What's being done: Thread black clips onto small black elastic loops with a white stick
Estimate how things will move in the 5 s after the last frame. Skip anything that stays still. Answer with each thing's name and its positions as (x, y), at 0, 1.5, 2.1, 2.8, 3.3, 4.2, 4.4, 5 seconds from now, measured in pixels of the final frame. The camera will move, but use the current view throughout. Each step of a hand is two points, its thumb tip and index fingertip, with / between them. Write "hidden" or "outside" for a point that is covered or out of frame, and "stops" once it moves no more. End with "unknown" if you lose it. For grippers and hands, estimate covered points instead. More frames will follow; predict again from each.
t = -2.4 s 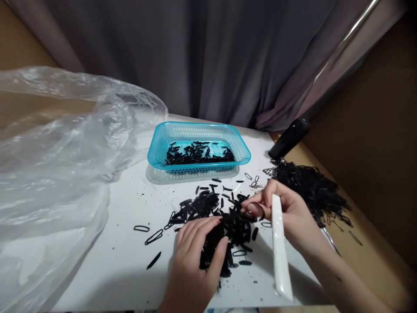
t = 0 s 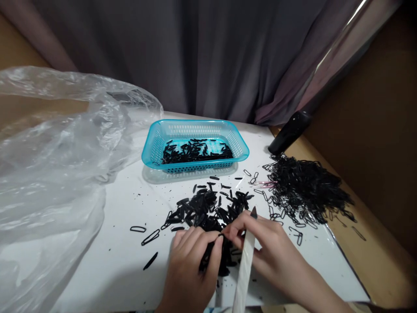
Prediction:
white stick tool: (246, 261) (233, 263) (271, 263) (268, 266) (270, 263) (290, 222) (287, 217) (279, 245)
strip of linked black clips and loops: (221, 233) (222, 229) (224, 236) (227, 237) (230, 243) (240, 220) (237, 217) (234, 221)
left hand: (216, 240)/(222, 245) (212, 232)/(221, 235) (212, 238)/(217, 252) (223, 245)/(212, 254) (227, 257)/(225, 250) (245, 226)/(237, 222) (241, 222)/(235, 216) (233, 227)/(229, 219)
right hand: (234, 238)/(233, 247) (229, 235)/(231, 247) (226, 240)/(245, 236) (227, 252)/(242, 238) (239, 256)/(239, 236) (241, 207)/(251, 209) (239, 207)/(248, 209) (234, 236)/(253, 222)

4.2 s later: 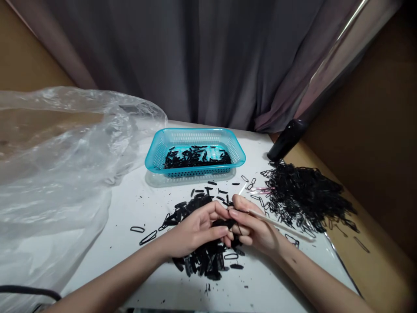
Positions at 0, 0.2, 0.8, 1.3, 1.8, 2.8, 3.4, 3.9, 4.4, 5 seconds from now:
white stick tool: (279, 226) (276, 222) (268, 249) (278, 230) (300, 212) (286, 214) (265, 211) (256, 215) (255, 215) (253, 230)
strip of linked black clips and loops: (231, 223) (229, 220) (227, 225) (228, 213) (244, 202) (223, 190) (225, 191) (228, 192) (227, 193) hidden
left hand: (234, 227)/(228, 224) (231, 225)/(227, 219) (226, 231)/(223, 223) (221, 211)/(222, 211) (222, 222)/(228, 215) (185, 175)/(186, 175) (200, 185)/(202, 187) (208, 220)/(208, 216) (209, 212)/(209, 217) (265, 167)/(263, 170)
right hand: (232, 210)/(244, 213) (230, 210)/(241, 214) (225, 239)/(245, 226) (230, 227)/(244, 217) (251, 197)/(268, 197) (249, 185)/(264, 199) (249, 186)/(263, 190) (246, 190)/(252, 193) (245, 191)/(250, 193) (243, 199)/(247, 204)

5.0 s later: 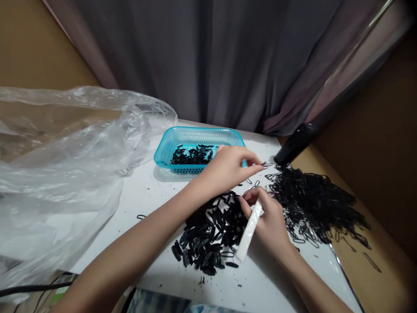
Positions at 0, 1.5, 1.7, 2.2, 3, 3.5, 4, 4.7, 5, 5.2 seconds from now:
white stick tool: (250, 230) (245, 234) (246, 228) (248, 222) (294, 214) (290, 212) stops
left hand: (266, 168)/(264, 172) (220, 215)/(222, 217) (222, 215)/(222, 219) (233, 203)/(231, 207) (233, 214)/(237, 221) (232, 227)/(232, 229) (228, 224)/(232, 227) (231, 218)/(234, 214) (233, 215)/(234, 215) (227, 216)/(233, 216)
right hand: (243, 199)/(246, 204) (246, 215)/(239, 215) (248, 210)/(242, 210) (251, 206)/(246, 206) (281, 185)/(282, 186) (279, 184)/(278, 186) stops

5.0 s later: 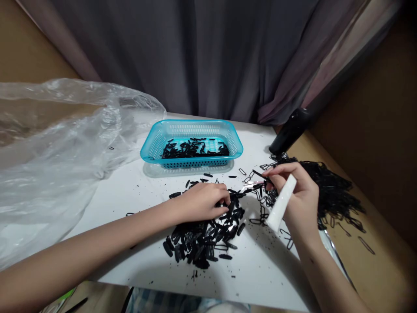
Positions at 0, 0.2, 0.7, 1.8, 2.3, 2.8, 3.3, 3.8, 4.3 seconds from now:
white stick tool: (281, 203) (282, 202) (328, 207) (279, 203) (223, 232) (228, 228) (234, 227) (230, 230) (230, 233)
black clip with loop: hidden hidden hidden (217, 201) (210, 202) (212, 202) (211, 202) (212, 207) (215, 210)
left hand: (226, 208)/(228, 208) (220, 210)/(226, 209) (234, 205)/(240, 192) (216, 208)/(223, 210) (215, 215)/(231, 204) (213, 204)/(214, 208) (213, 207)/(205, 212) (214, 212)/(208, 220) (209, 216)/(208, 219)
right hand: (270, 176)/(270, 176) (270, 176)/(270, 176) (277, 178)/(279, 179) (269, 169)/(267, 171) (218, 210)/(208, 203) (216, 210)/(213, 212) (216, 209)/(212, 211) (218, 213)/(203, 204) (221, 211)/(218, 214)

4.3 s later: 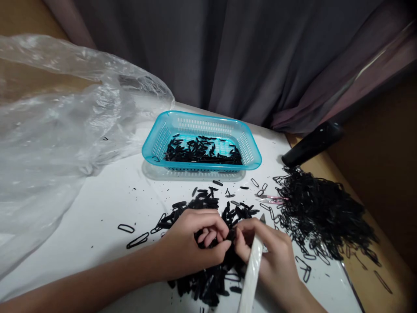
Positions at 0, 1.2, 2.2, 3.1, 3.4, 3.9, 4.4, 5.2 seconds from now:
white stick tool: (252, 270) (267, 270) (271, 272) (292, 270) (307, 269) (310, 275) (301, 278) (305, 269)
black clip with loop: (231, 235) (230, 230) (230, 233) (236, 237) (239, 241) (243, 251) (240, 248) (236, 237)
left hand: (224, 241)/(224, 247) (238, 247)/(219, 234) (241, 254)/(219, 239) (239, 248)/(220, 242) (241, 250)/(226, 245) (246, 249)/(230, 253) (243, 237)/(229, 262) (232, 238)/(221, 257)
right hand: (238, 236)/(236, 240) (234, 233)/(231, 235) (234, 233)/(229, 239) (241, 226)/(242, 238) (247, 235)/(246, 246) (251, 252)/(252, 256) (243, 247)/(247, 262) (240, 231)/(248, 252)

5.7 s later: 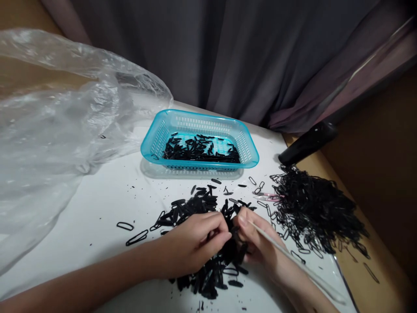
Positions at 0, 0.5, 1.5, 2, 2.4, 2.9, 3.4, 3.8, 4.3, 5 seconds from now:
white stick tool: (292, 259) (251, 267) (272, 275) (275, 276) (299, 270) (279, 273) (284, 274) (282, 269) (269, 270) (251, 270)
black clip with loop: (234, 230) (233, 232) (231, 239) (234, 240) (235, 236) (237, 232) (242, 226) (243, 224) (233, 232) (233, 234)
left hand: (228, 234)/(219, 247) (230, 230)/(215, 244) (229, 242)/(214, 256) (228, 243)/(239, 242) (231, 241)/(239, 250) (222, 202)/(217, 200) (232, 216)/(223, 213) (234, 218)/(223, 217) (233, 235)/(228, 232) (237, 235)/(228, 236)
right hand: (240, 214)/(245, 234) (228, 244)/(241, 235) (233, 242)/(243, 259) (235, 245)/(245, 262) (234, 247)/(242, 264) (228, 238)/(240, 260) (244, 229)/(241, 242) (242, 230)/(247, 231) (232, 237)/(235, 237) (239, 243)/(239, 249)

